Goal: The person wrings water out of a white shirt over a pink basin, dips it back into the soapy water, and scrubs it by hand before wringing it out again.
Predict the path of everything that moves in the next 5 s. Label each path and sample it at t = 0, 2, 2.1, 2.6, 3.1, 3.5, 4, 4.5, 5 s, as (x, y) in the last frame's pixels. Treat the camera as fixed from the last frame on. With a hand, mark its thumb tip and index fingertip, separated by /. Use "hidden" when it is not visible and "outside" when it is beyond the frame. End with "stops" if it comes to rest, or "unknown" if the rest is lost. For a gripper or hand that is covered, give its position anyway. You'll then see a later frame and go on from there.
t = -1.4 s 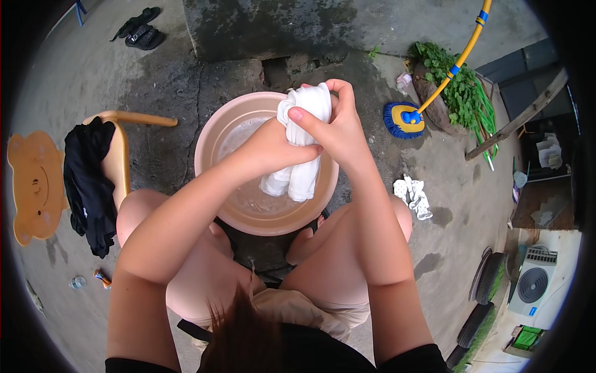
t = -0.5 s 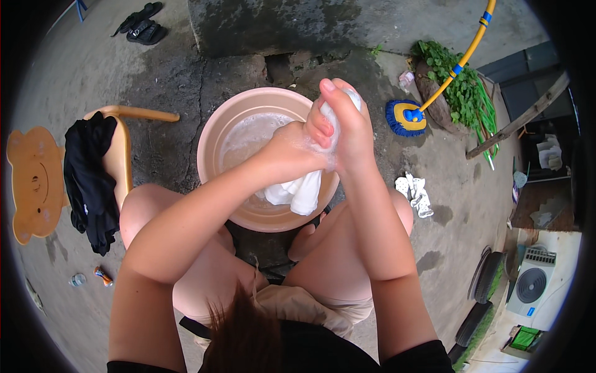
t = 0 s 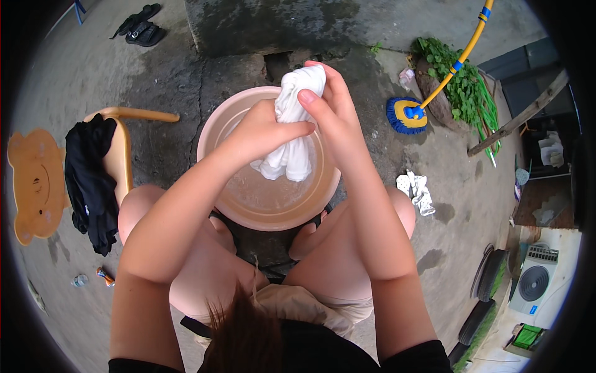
white shirt with eye print: (292, 117) (307, 133) (306, 133) (301, 113) (302, 109) (299, 130) (309, 141) (302, 125) (319, 102)
left hand: (311, 125)/(306, 112) (308, 117)/(323, 122) (307, 120)/(322, 124) (304, 119)/(312, 110) (318, 156)/(321, 121) (323, 150)/(321, 118) (317, 157)/(313, 139) (321, 148)/(315, 125) (299, 129)/(290, 127)
right hand: (303, 91)/(308, 73) (357, 65)/(346, 91) (353, 65)/(347, 96) (315, 86)/(319, 53) (283, 120)/(276, 94) (283, 111)/(284, 108) (303, 94)/(312, 128) (343, 84)/(313, 89) (395, 85)/(367, 82)

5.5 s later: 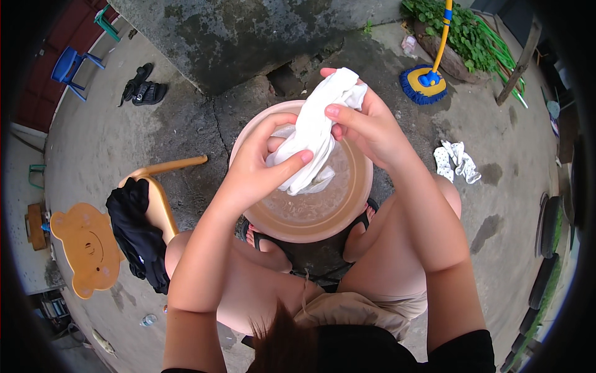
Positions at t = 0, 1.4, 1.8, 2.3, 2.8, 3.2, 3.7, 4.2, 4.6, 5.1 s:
white shirt with eye print: (312, 131) (282, 138) (270, 120) (271, 119) (277, 126) (277, 119) (299, 169) (304, 173) (305, 176) (293, 146)
left hand: (308, 154)/(301, 131) (231, 109)/(246, 105) (185, 99)/(201, 94) (171, 100)/(176, 97) (181, 126)/(177, 124) (199, 115)/(195, 121) (296, 209)/(294, 203) (298, 219)/(295, 213) (276, 198)/(278, 193) (190, 135)/(189, 131)
right hand: (330, 109)/(322, 76) (320, 116)/(311, 101) (335, 112)/(342, 106) (369, 89)/(363, 73) (389, 85)/(380, 78) (376, 78)/(367, 75) (321, 186)/(319, 185) (323, 206)/(322, 204) (333, 196)/(333, 196) (368, 122)/(366, 115)

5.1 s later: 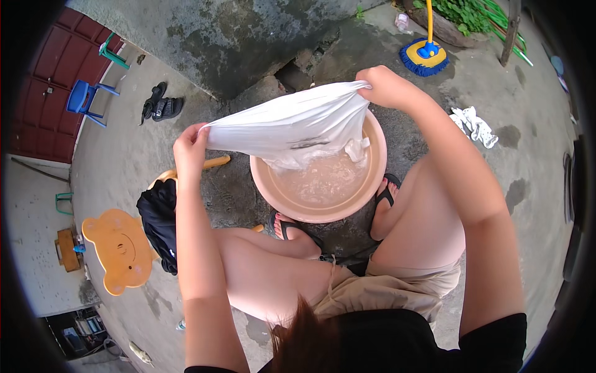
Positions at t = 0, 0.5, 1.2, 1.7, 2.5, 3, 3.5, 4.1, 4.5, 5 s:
white shirt with eye print: (298, 124) (287, 109) (320, 112) (316, 111) (297, 122) (283, 120) (302, 158) (289, 149) (285, 117) (297, 135)
left hand: (206, 130)/(206, 128) (162, 120)/(165, 124) (232, 118)/(234, 112) (275, 121)/(277, 109) (267, 111)/(275, 115) (253, 96)/(265, 112) (268, 101)/(287, 103) (266, 98)/(286, 105) (252, 90)/(277, 94) (263, 100)/(292, 114)
right hand: (361, 91)/(360, 86) (365, 55)/(358, 56) (337, 54)/(327, 61) (321, 57)/(308, 67) (293, 99)/(294, 100) (274, 102)/(276, 106) (254, 103)/(278, 112) (260, 97)/(283, 110) (275, 71)/(285, 93) (262, 91)/(287, 104)

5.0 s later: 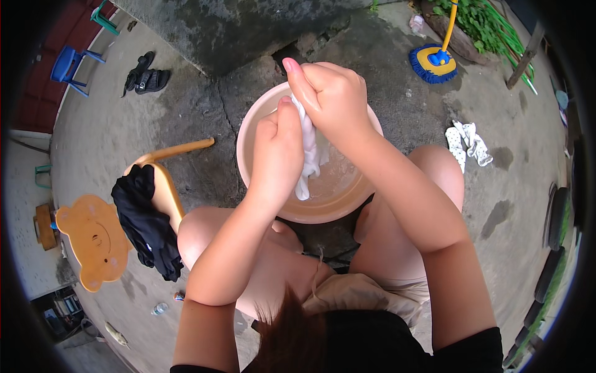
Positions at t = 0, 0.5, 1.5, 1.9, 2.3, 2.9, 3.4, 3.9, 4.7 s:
white shirt with eye print: (308, 145) (300, 146) (266, 118) (275, 124) (284, 128) (285, 132) (288, 162) (294, 133) (309, 94)
left hand: (271, 94)/(303, 116) (273, 97)/(299, 115) (214, 92)/(236, 100) (216, 93)/(220, 105) (233, 107)/(246, 97) (255, 112)/(254, 120) (266, 82)/(286, 101) (247, 73)/(275, 78) (343, 134)/(336, 106)
right hand: (273, 84)/(301, 104) (270, 85)/(294, 105) (315, 110)/(302, 95) (322, 98)/(305, 71) (333, 130)/(300, 108) (333, 110)/(315, 100) (265, 107)/(289, 117) (281, 124)/(262, 98) (289, 73)/(276, 34)

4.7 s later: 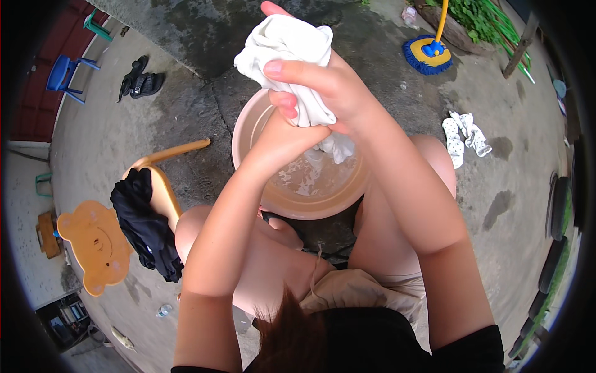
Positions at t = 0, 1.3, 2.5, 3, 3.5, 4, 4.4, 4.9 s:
white shirt with eye print: (296, 89) (279, 106) (273, 121) (296, 123) (282, 108) (284, 99) (277, 103) (277, 125)
left hand: (334, 127)/(326, 100) (303, 105)/(288, 127) (329, 155)/(326, 136) (324, 148)/(320, 137) (306, 115)/(306, 101) (309, 96)/(302, 108) (299, 95)/(293, 112) (272, 88)/(276, 98)
right hand: (271, 68)/(259, 31) (294, 110)/(285, 107) (267, 85)/(286, 115) (288, 85)/(281, 102) (282, 166)/(278, 139) (269, 158)/(268, 133) (273, 166)/(269, 149) (277, 154)/(273, 134)

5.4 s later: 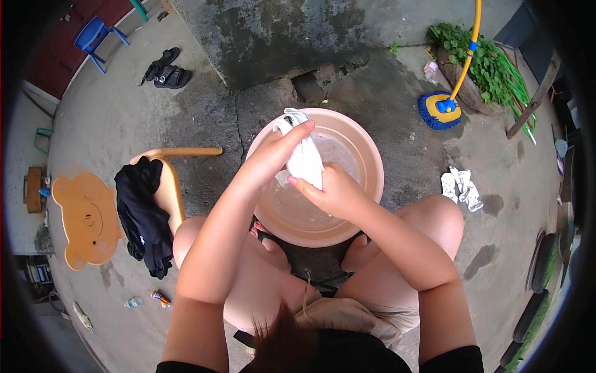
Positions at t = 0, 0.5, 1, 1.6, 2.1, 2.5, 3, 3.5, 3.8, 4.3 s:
white shirt with eye print: (303, 154) (332, 170) (344, 166) (331, 178) (324, 150) (315, 154) (328, 169) (334, 171) (339, 174) (327, 153)
left hand: (309, 123)/(311, 144) (343, 189)/(336, 149) (343, 182)/(336, 151) (322, 174)/(321, 152) (297, 135)/(300, 129) (293, 118)/(304, 131) (295, 152)/(300, 152) (308, 170)/(310, 162) (306, 158)/(302, 147) (273, 125)/(274, 121)
right hand: (295, 182)/(299, 178) (337, 177)/(334, 154) (357, 171)/(344, 142) (339, 179)/(331, 147) (353, 156)/(350, 134) (360, 141)/(356, 134) (359, 141)/(349, 137) (347, 158)/(343, 160) (354, 157)/(351, 163) (367, 122)/(366, 124)

